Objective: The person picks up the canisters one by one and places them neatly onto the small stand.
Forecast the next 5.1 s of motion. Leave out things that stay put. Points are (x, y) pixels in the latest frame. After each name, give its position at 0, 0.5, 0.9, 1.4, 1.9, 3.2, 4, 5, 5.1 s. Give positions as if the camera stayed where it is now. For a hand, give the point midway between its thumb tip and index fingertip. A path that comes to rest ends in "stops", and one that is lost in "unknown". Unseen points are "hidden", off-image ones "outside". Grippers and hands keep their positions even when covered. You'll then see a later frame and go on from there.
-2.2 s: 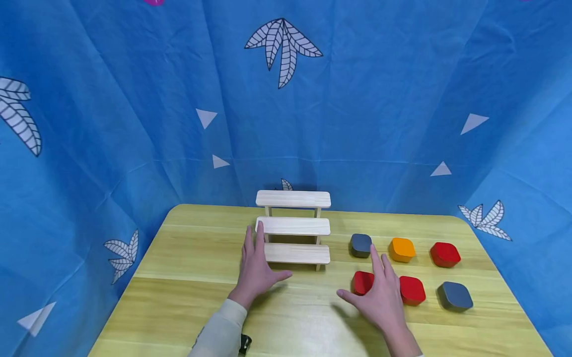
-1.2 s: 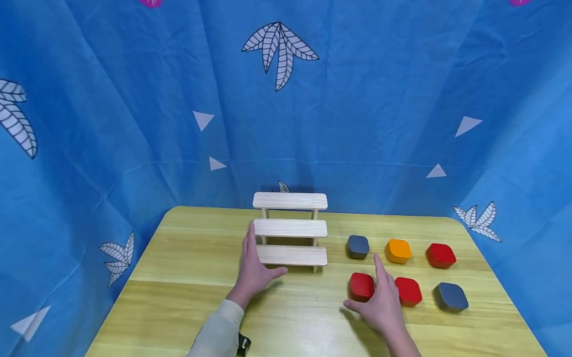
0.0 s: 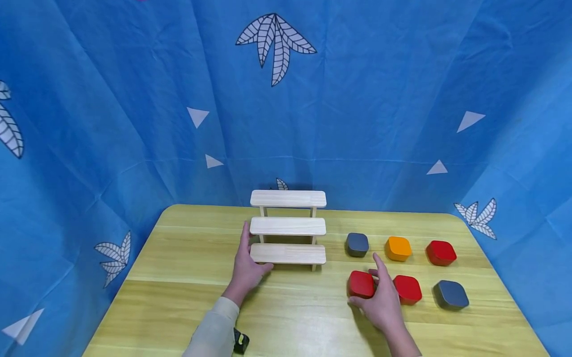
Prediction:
red square canister: (361, 284) (361, 284) (361, 284) (360, 283) (356, 282) (342, 272) (333, 268) (322, 262) (321, 261)
right hand: (364, 273) (363, 274) (364, 274) (364, 274) (360, 272) (347, 262) (336, 258) (327, 253) (325, 252)

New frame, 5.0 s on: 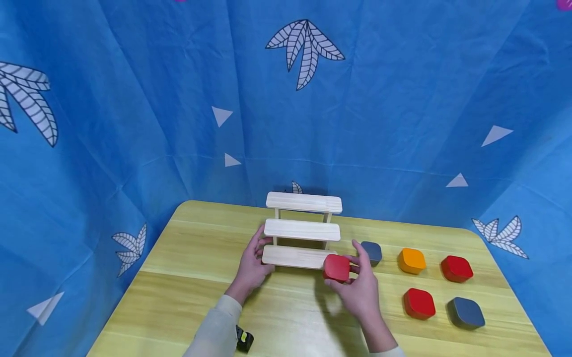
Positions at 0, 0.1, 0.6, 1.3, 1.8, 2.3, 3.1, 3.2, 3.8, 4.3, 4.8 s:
red square canister: (337, 268) (335, 267) (330, 266) (321, 263) (315, 261) (309, 258) (303, 257) (302, 257) (296, 256) (293, 254) (290, 253)
right hand: (341, 259) (339, 258) (334, 257) (325, 255) (319, 252) (313, 249) (307, 248) (306, 248) (300, 247) (297, 246) (295, 245)

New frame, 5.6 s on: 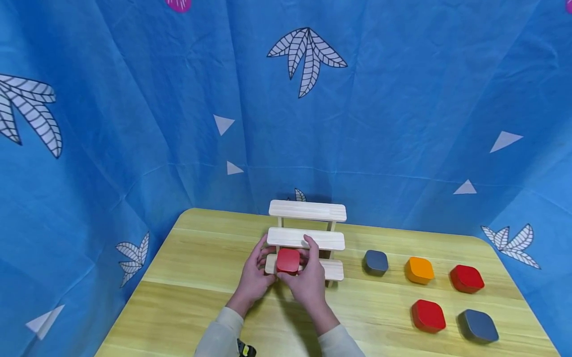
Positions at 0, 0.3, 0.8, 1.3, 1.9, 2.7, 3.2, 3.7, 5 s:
right hand: (294, 252) (291, 252) (289, 251) (289, 252) (294, 255) (304, 257) (312, 256) (320, 258) (337, 257)

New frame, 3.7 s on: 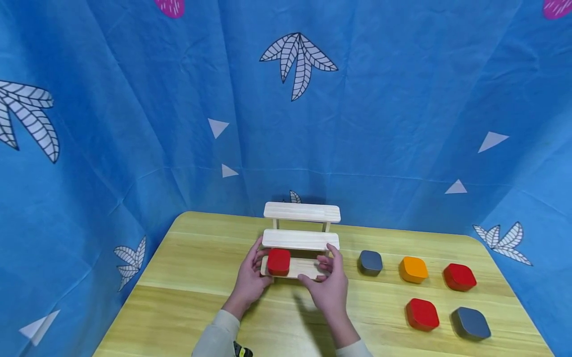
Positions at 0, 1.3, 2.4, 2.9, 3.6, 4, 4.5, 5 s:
right hand: (315, 258) (332, 258) (350, 258) (358, 261) (370, 260) (373, 258) stops

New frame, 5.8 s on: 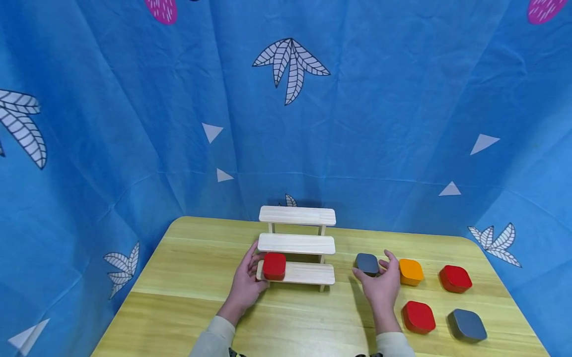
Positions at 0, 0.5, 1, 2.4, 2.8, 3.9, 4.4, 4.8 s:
gray square canister: (366, 265) (367, 264) (366, 264) (366, 262) (365, 262) (357, 263) (352, 264) (346, 263)
right hand: (371, 258) (371, 259) (370, 259) (371, 258) (371, 258) (364, 261) (359, 261) (353, 260)

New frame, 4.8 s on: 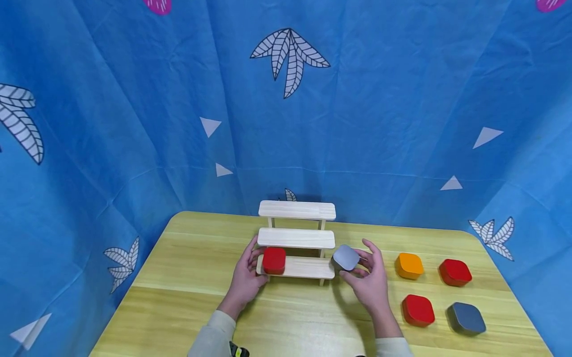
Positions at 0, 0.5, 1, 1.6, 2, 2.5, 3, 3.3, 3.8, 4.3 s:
gray square canister: (346, 258) (341, 260) (335, 263) (330, 263) (326, 262) (323, 262) (319, 261) stops
right hand: (353, 255) (349, 256) (345, 258) (341, 256) (338, 255) (335, 256) (332, 256) (331, 256) (331, 256) (339, 260)

